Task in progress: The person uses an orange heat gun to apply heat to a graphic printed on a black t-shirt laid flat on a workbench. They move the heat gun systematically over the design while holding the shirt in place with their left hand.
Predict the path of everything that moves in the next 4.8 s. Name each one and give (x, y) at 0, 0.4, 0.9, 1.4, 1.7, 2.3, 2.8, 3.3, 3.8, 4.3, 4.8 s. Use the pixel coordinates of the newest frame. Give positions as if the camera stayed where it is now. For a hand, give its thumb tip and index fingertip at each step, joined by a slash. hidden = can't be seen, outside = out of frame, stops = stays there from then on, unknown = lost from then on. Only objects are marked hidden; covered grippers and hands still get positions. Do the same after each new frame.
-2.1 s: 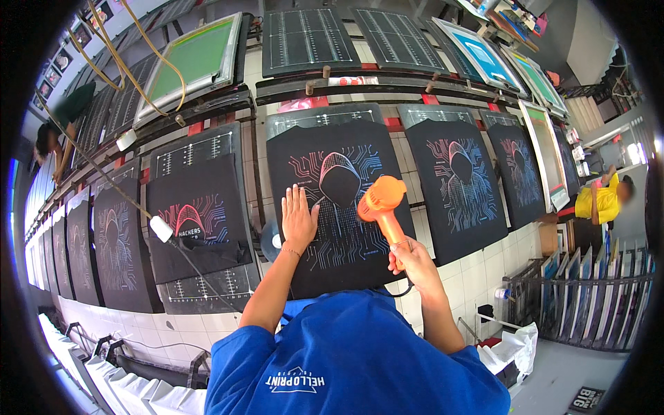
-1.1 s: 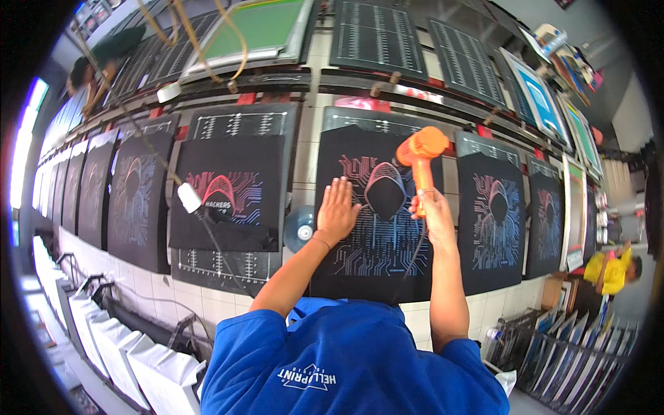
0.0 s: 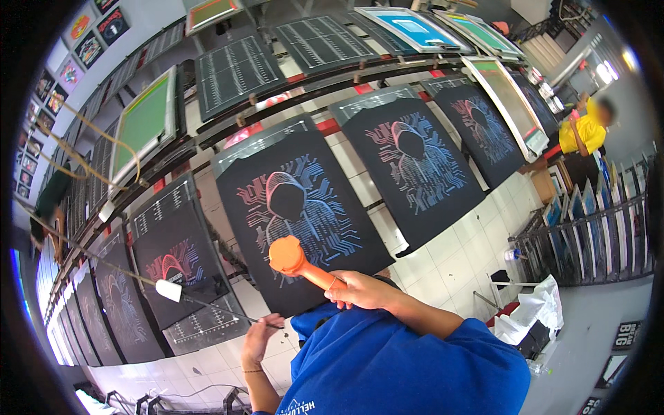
orange heat gun: (296, 262) (447, 192) (474, 124) (431, 91) (420, 91) (423, 89) (432, 89) (439, 92) (446, 101) (434, 105) (430, 105)
black power cord with white plug: (216, 307) (285, 262) (311, 259) (294, 273) stops
left hand: (261, 318)/(276, 314) (328, 269)/(336, 269) (350, 257)/(352, 256) (335, 270)/(334, 273) stops
right hand: (326, 295)/(323, 290) (460, 231)/(450, 224) (490, 148)/(478, 150) (444, 102)/(443, 111) (433, 105)/(434, 113) (437, 107)/(437, 113) (444, 104)/(443, 111) (450, 109)/(450, 116) (462, 115)/(462, 122) (454, 119)/(454, 124) (450, 121)/(449, 127)

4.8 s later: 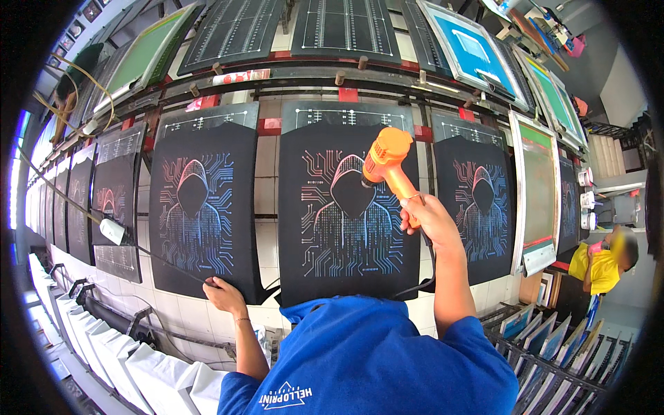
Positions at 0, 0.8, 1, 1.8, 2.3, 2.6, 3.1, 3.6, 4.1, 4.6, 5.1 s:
orange heat gun: (389, 162) (407, 177) (402, 182) (427, 195) (400, 179) (399, 186) (418, 205) (351, 210) (433, 214) (367, 217) (401, 221)
right hand: (403, 201)/(401, 205) (416, 218)/(412, 222) (414, 223)/(410, 228) (435, 232)/(431, 236) (411, 216)/(408, 220) (411, 225)/(407, 229) (419, 242)/(415, 246) (361, 253)/(358, 254) (427, 245)/(423, 250) (376, 258)/(371, 261) (401, 260)/(395, 263)

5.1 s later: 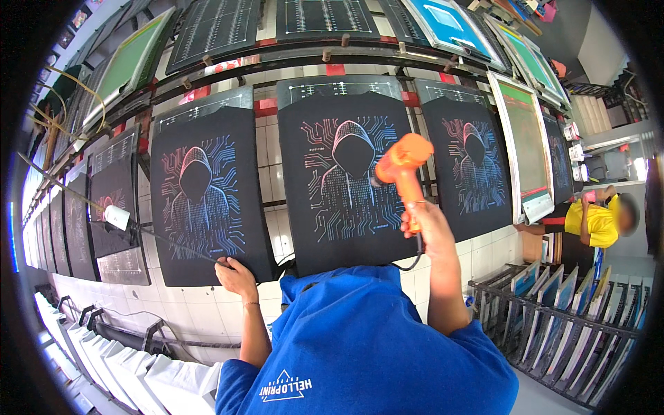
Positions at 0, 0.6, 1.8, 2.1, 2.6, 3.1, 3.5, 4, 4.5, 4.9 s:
orange heat gun: (405, 167) (436, 172) (390, 182) (373, 185) (420, 184) (388, 191) (432, 187) (435, 203) (422, 190) (432, 210)
left hand: (228, 259)/(225, 261) (228, 260)/(226, 261) (211, 264)/(200, 265) stops
right hand: (411, 203)/(406, 208) (436, 203)/(431, 208) (404, 221)/(398, 223) (392, 224)/(388, 227) (429, 219)/(425, 222) (407, 228)/(401, 230) (444, 220)/(440, 225) (448, 236)/(443, 240) (437, 224)/(431, 229) (444, 247)/(440, 248)

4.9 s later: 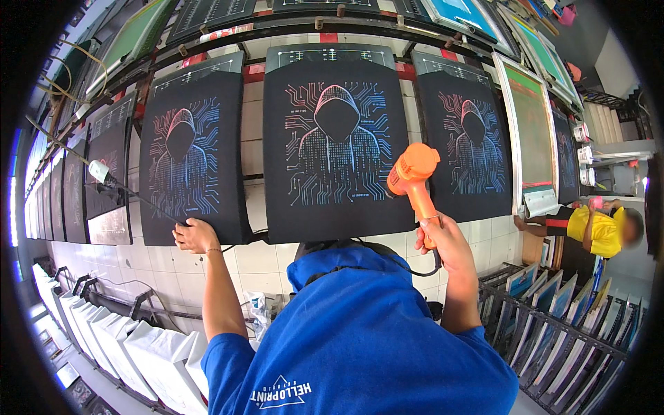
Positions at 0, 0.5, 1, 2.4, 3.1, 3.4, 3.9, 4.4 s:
orange heat gun: (413, 176) (416, 166) (401, 176) (368, 123) (354, 120) (348, 122) (320, 104) (321, 149)
right hand: (425, 220)/(420, 222) (420, 208)/(415, 213) (412, 222)/(408, 223) (374, 163)/(372, 171) (363, 161)/(361, 170) (359, 166)/(357, 174) (332, 142)/(333, 150) (338, 189)/(340, 195)

